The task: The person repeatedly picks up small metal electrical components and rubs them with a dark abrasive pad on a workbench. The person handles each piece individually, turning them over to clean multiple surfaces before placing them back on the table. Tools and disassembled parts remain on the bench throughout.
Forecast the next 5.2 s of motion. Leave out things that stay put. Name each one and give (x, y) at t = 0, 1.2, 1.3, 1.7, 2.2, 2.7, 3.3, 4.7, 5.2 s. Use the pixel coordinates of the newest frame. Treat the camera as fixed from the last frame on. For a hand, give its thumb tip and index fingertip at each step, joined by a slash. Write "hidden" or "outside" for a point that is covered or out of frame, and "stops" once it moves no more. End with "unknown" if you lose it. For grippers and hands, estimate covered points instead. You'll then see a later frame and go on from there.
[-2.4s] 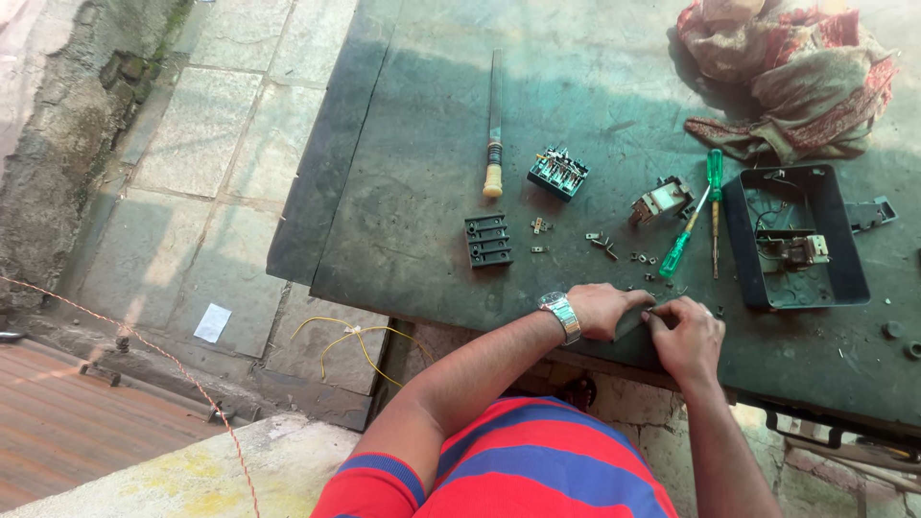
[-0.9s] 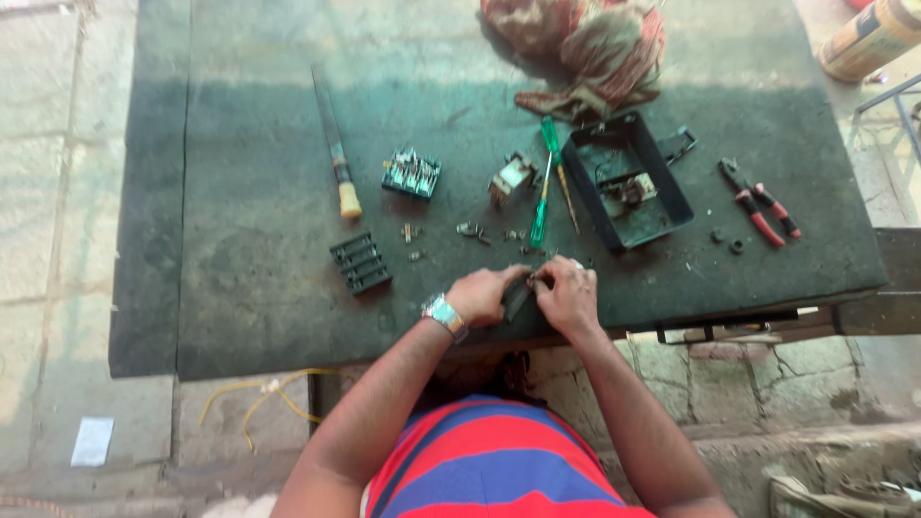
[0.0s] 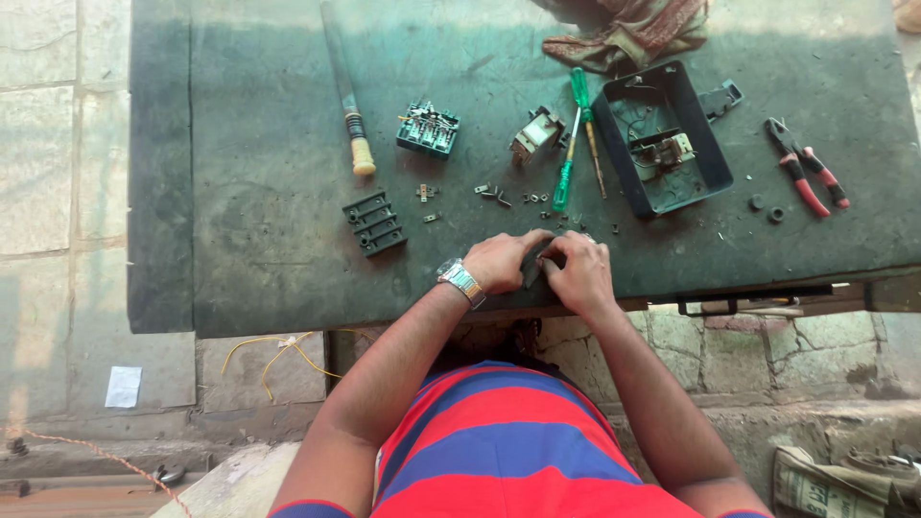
small flat metal contact: (543, 260) (631, 264) (658, 265) (712, 257) (638, 228) (453, 208) stops
dark abrasive pad: (532, 265) (547, 257) (548, 255) (551, 254) (548, 257) (541, 262) (546, 262) hidden (549, 260)
left hand: (522, 276)/(548, 237) (521, 280)/(555, 235) (521, 278)/(555, 232) (522, 275)/(558, 232) (519, 275)/(556, 233) (528, 276)/(535, 258) (534, 269)/(558, 245) (538, 273)/(539, 268) (535, 270)/(553, 251)
right hand: (540, 270)/(545, 264) (625, 272)/(619, 254) (649, 277)/(640, 259) (701, 275)/(681, 260) (634, 247)/(621, 239) (465, 214)/(464, 207) (500, 185)/(497, 178) (468, 206)/(468, 197) (472, 198)/(470, 181)

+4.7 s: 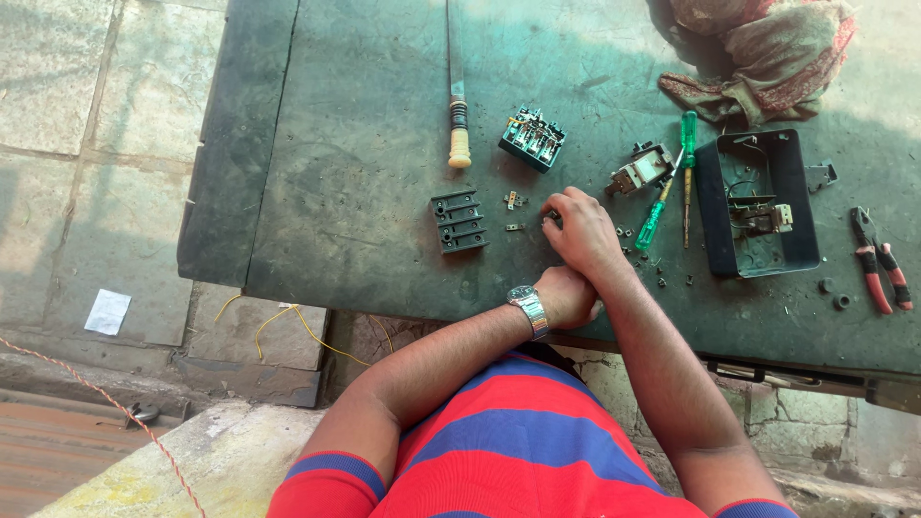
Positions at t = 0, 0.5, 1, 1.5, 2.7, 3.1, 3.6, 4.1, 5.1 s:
small metal contact: (568, 210) (568, 210) (573, 209) hidden (608, 295) (593, 307) hidden hidden hidden
dark abrasive pad: hidden (607, 296) (612, 299) (598, 308) (600, 301) (588, 312) (591, 308) (592, 300) (585, 298)
left hand: (591, 306)/(591, 300) (591, 303)/(612, 288) (598, 306)/(623, 286) (590, 310)/(619, 289) (592, 309)/(616, 285) (588, 313)/(611, 288) (587, 311)/(613, 287) (591, 304)/(612, 284) (569, 304)/(610, 278)
right hand: (546, 223)/(548, 213) (558, 218)/(560, 201) (591, 211)/(579, 202) (604, 231)/(608, 222) (615, 313)/(617, 303) (598, 308)/(611, 308) (598, 309)/(607, 301) (596, 299)/(606, 299) (592, 298)/(602, 292)

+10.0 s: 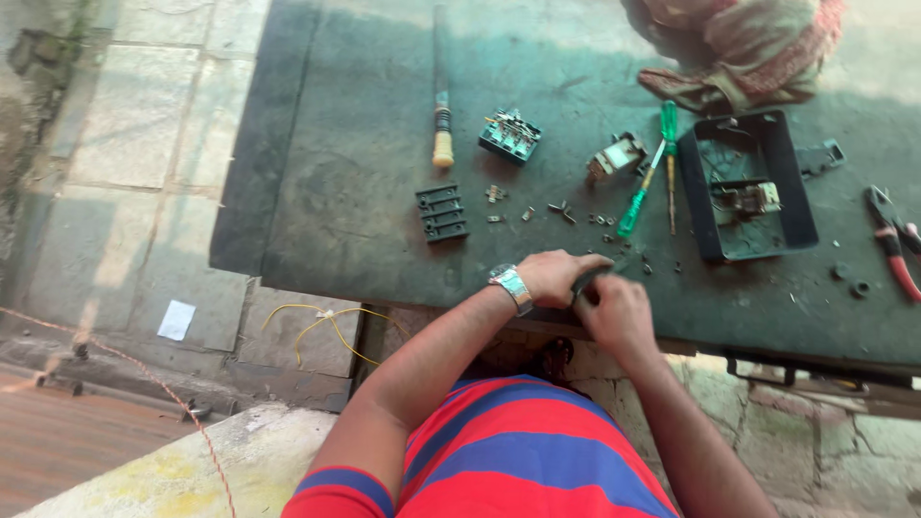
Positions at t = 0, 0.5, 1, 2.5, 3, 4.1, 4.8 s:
right hand: (584, 288)/(596, 285) (594, 277)/(605, 273) (585, 282)/(593, 280) (594, 296)/(604, 294) (549, 191)/(555, 189) (486, 314)/(491, 297) (564, 175)/(566, 165)

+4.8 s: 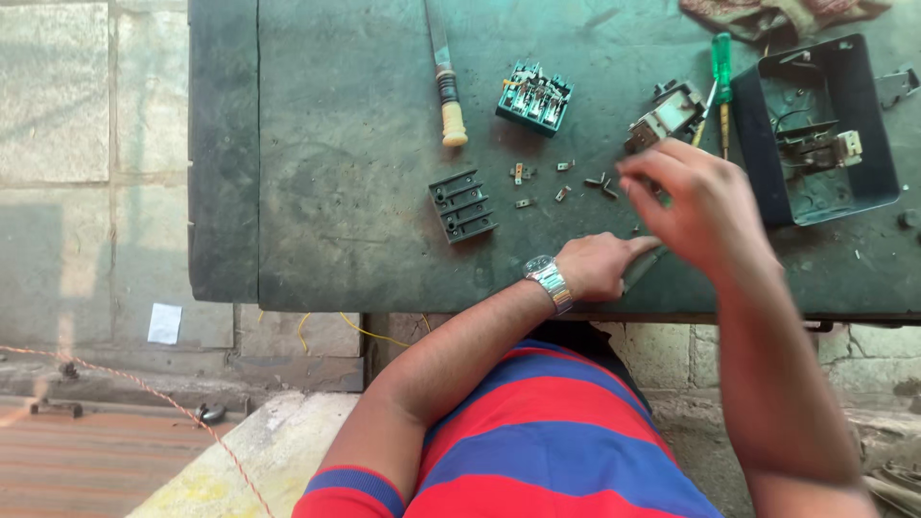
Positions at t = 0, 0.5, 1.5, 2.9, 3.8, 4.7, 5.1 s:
small bent metal contact: (609, 190) (620, 174) (631, 260) (655, 246) (645, 241) stops
dark abrasive pad: (640, 266) (639, 270) (623, 273) stops
right hand: (624, 184)/(626, 170) (619, 186)/(625, 176) (637, 262)/(646, 255) (633, 273)/(645, 267) (627, 272)/(642, 268) (628, 271)/(641, 265) (634, 267)/(646, 264)

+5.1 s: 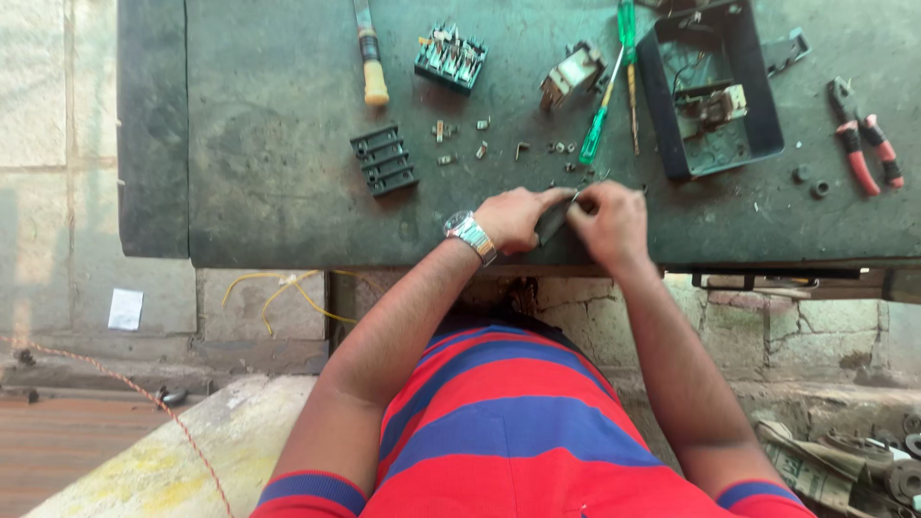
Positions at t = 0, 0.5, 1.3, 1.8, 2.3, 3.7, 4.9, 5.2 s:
small bent metal contact: (576, 197) (573, 198) (568, 199) hidden hidden (514, 152) (474, 125) (474, 125)
small L-shaped metal contact: (520, 148) (520, 148) (520, 148) (520, 148) (520, 148) hidden (529, 145) (567, 172)
left hand: (531, 240)/(577, 192) (531, 239)/(571, 193) (525, 241)/(570, 193) (528, 238)/(574, 191) (527, 239)/(570, 191) (528, 240)/(566, 190) (529, 234)/(568, 188) (531, 240)/(559, 198)
right hand: (560, 220)/(571, 217) (555, 224)/(568, 219) (552, 225)/(564, 221) (553, 227)/(566, 220) (554, 222)/(568, 221) (516, 157)/(527, 150) (527, 151)/(525, 139) (573, 168)/(569, 151)

